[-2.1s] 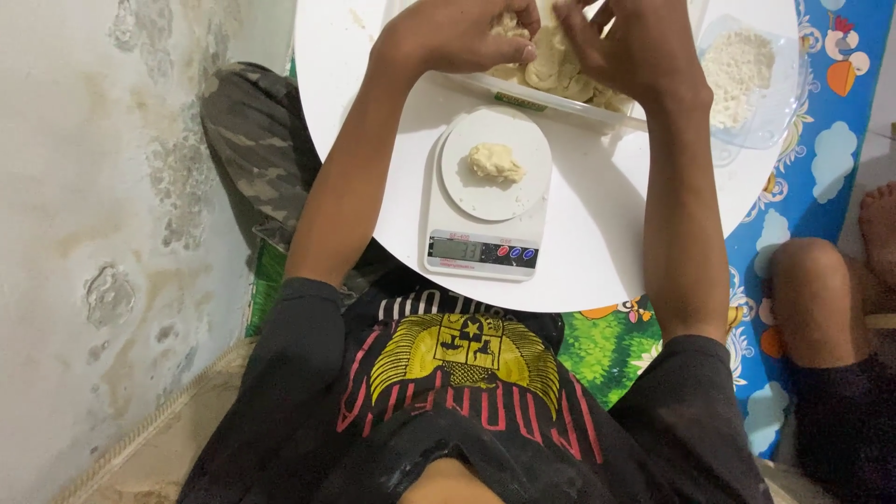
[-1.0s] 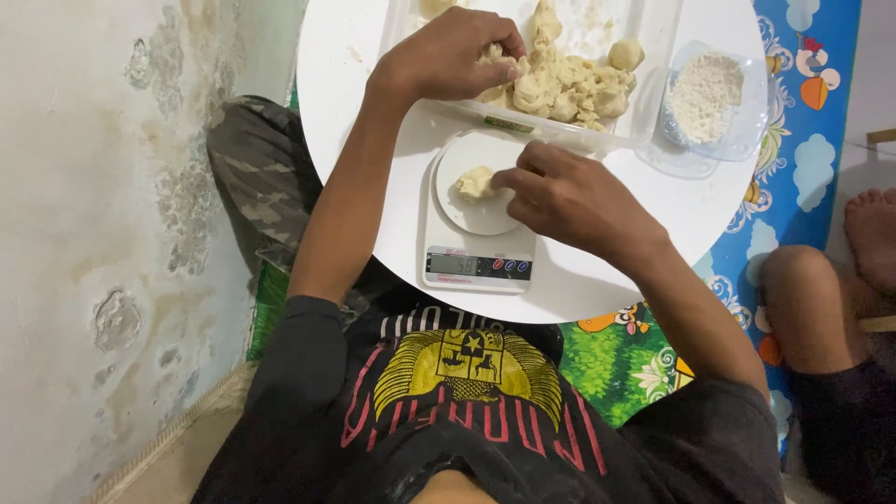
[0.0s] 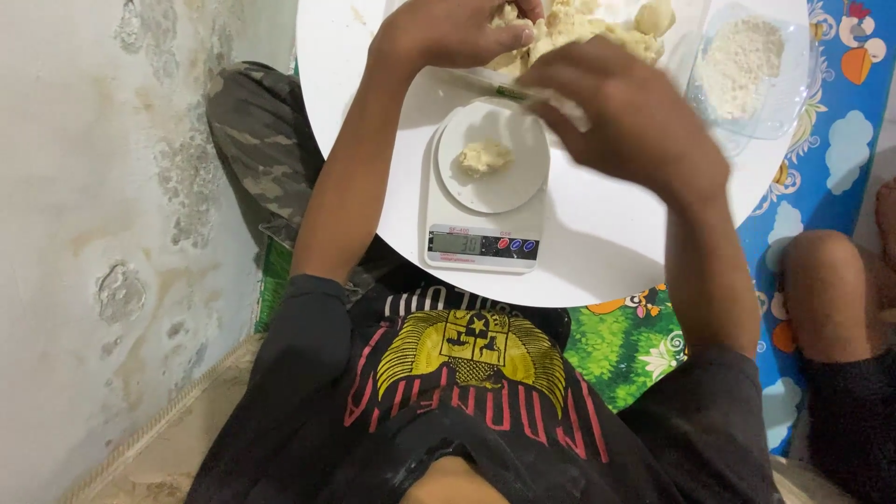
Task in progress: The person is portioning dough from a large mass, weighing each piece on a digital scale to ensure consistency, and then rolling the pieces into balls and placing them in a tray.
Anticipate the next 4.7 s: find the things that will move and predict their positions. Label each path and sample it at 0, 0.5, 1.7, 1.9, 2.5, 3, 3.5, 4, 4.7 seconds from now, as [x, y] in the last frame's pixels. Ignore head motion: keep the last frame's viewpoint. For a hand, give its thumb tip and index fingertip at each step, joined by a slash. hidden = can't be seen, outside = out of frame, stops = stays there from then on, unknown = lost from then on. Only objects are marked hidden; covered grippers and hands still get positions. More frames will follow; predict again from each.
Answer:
dough ball: [483, 158] hidden [485, 160] [499, 144] [617, 30] [503, 89] [533, 127] [504, 138] [474, 119]
right hand: [532, 105]/[520, 84] [446, 180]/[458, 168] [483, 154]/[473, 151] [495, 144]/[482, 128] outside [524, 72]/[494, 68] [547, 62]/[539, 145] [498, 86]/[457, 136] [484, 118]/[443, 76]

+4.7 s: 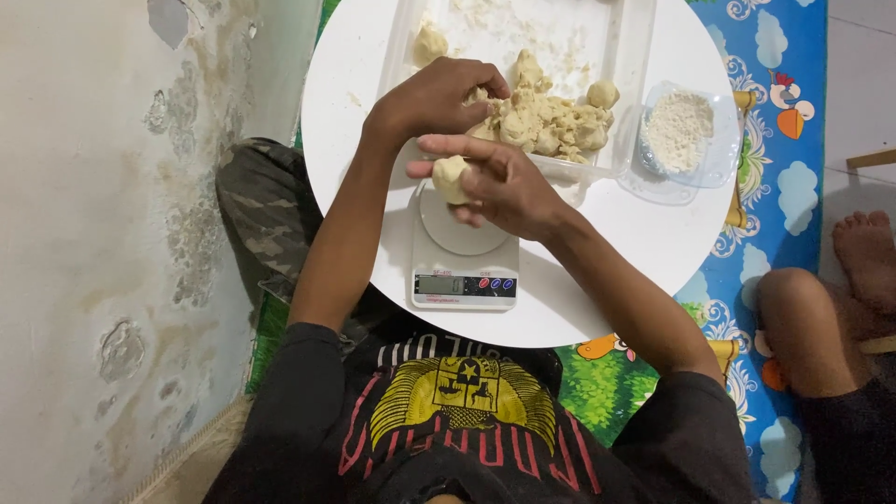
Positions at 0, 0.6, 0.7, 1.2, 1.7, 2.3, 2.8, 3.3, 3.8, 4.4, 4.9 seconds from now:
dough ball: [452, 179] [476, 182] [474, 183] [496, 199] [479, 197] [457, 196] [482, 199] [500, 204] [449, 178] [475, 185] [496, 190]
right hand: [459, 178]/[424, 146] [505, 114]/[460, 190] [466, 140]/[460, 188] [496, 121]/[516, 194] [497, 119]/[504, 214] [457, 191]/[423, 168] [463, 145]/[491, 207] [488, 130]/[513, 204] [459, 173]/[427, 148] [477, 128]/[497, 202] [496, 120]/[495, 194]

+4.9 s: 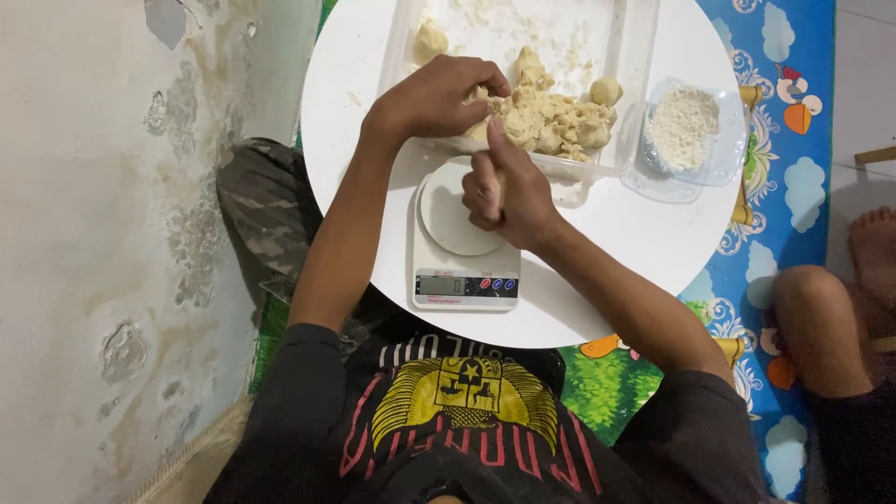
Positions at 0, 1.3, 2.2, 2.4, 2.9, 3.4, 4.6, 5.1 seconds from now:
dough ball: [496, 189] [450, 179] [465, 195] [469, 197] [480, 204] [452, 183] [527, 120] [577, 26]
left hand: [487, 104]/[502, 95] [483, 104]/[501, 95] [486, 105]/[503, 96] [487, 105]/[502, 96] [483, 104]/[502, 95] [483, 105]/[502, 96] [480, 127]/[528, 91] [481, 123]/[514, 124]
right hand: [495, 118]/[494, 193] [451, 185]/[425, 161] [452, 175]/[432, 184] [470, 139]/[501, 203] [462, 148]/[465, 213] [454, 192]/[441, 164] [508, 147]/[502, 114] [580, 45]/[556, 14]

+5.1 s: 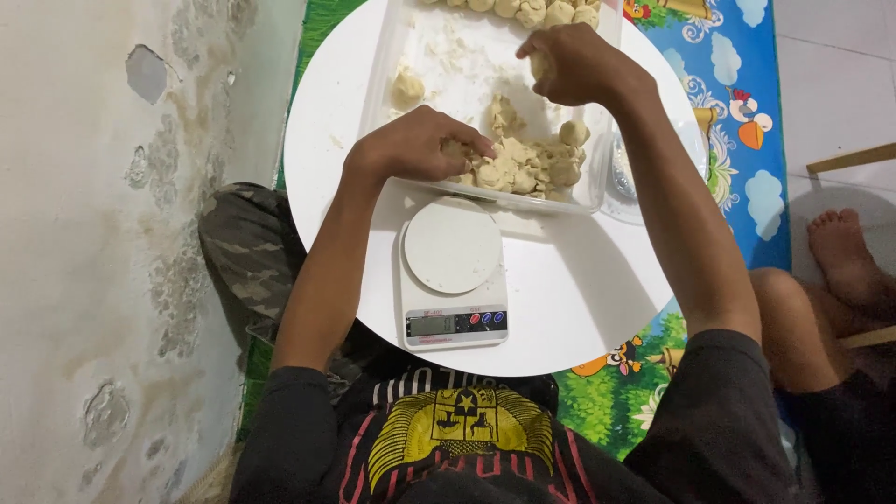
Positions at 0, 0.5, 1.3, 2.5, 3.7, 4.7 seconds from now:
dough ball: [503, 115] [498, 108] [495, 100] [491, 111] [477, 111] [472, 104]
left hand: [459, 160]/[490, 159] [463, 157]/[488, 151] [457, 154]/[488, 150] [485, 139]/[474, 106] [485, 115]/[490, 95] [491, 102]/[491, 60]
right hand: [546, 84]/[521, 56] [478, 126]/[494, 86] [493, 44]/[493, 81] [482, 109]/[491, 68] [527, 78]/[487, 122] [476, 104]/[494, 61]

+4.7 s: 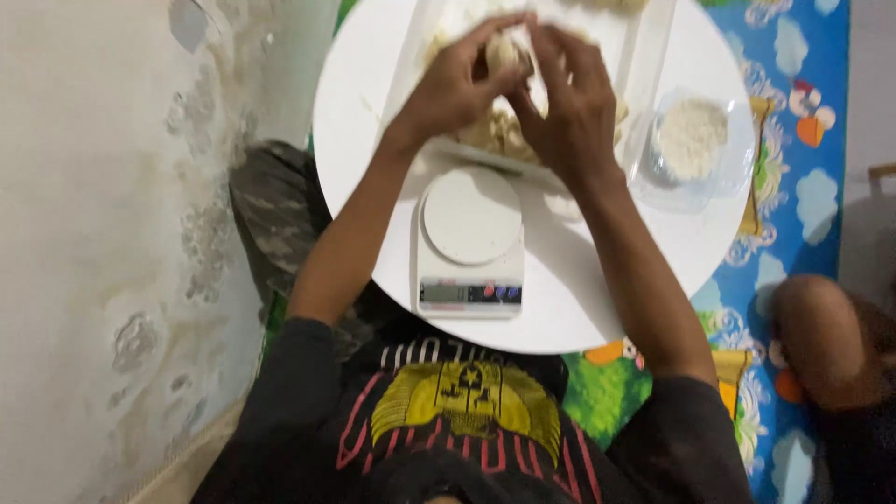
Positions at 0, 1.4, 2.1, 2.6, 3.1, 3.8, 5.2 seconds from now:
dough ball: [504, 57] [510, 155] [476, 180] [485, 183] [494, 184] [480, 182] [485, 193]
left hand: [527, 64]/[531, 19] [486, 146]/[507, 165] [499, 164]/[504, 181] [511, 186]/[520, 186] [475, 147]/[505, 191] [500, 163]/[519, 171] [488, 157]/[509, 154]
right hand: [510, 66]/[534, 17] [485, 188]/[508, 123] [468, 193]/[478, 162] [477, 193]/[484, 163] [483, 188]/[497, 138] [471, 195]/[484, 147] [467, 208]/[480, 152]

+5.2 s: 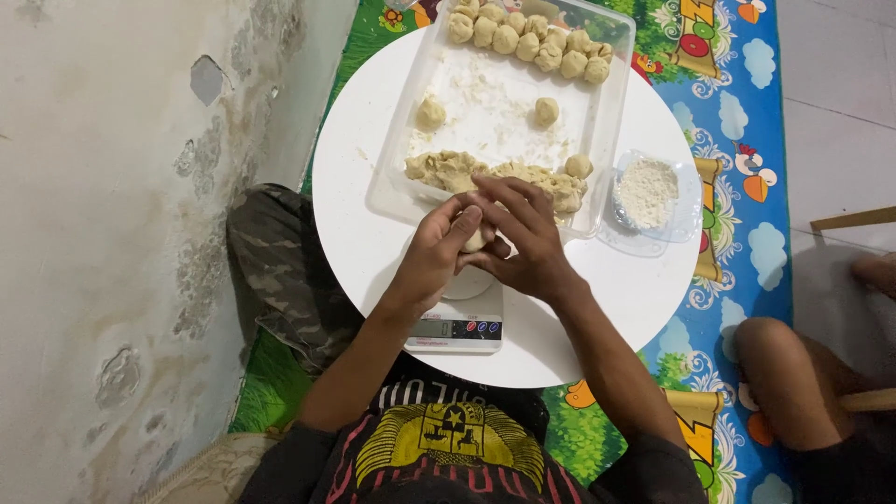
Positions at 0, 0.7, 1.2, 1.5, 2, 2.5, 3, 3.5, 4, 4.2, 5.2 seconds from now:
dough ball: [472, 235] [458, 217] [482, 199] [470, 216] [464, 222] [518, 122] [515, 89] stops
dough ball: [430, 113] [430, 113] [430, 113] [430, 113] [430, 113] [430, 113] [442, 110] [454, 106] [467, 101] hidden hidden
left hand: [474, 204]/[492, 203] [444, 186]/[458, 173] [452, 191]/[481, 177] [457, 211]/[470, 207] [460, 221]/[477, 215] [449, 145]/[455, 123] [430, 118]/[445, 115] [428, 118]/[446, 111] [460, 95]/[479, 81] [504, 138]/[504, 118] [505, 174]/[511, 132]
right hand: [455, 249]/[467, 201] [463, 241]/[475, 215] [481, 215]/[490, 190] [452, 233]/[468, 198] [450, 247]/[457, 210] [518, 142]/[507, 113] [517, 106]/[503, 79] [555, 122]/[539, 98] [520, 127]/[523, 71] [495, 130]/[488, 93] [584, 119]/[512, 98]

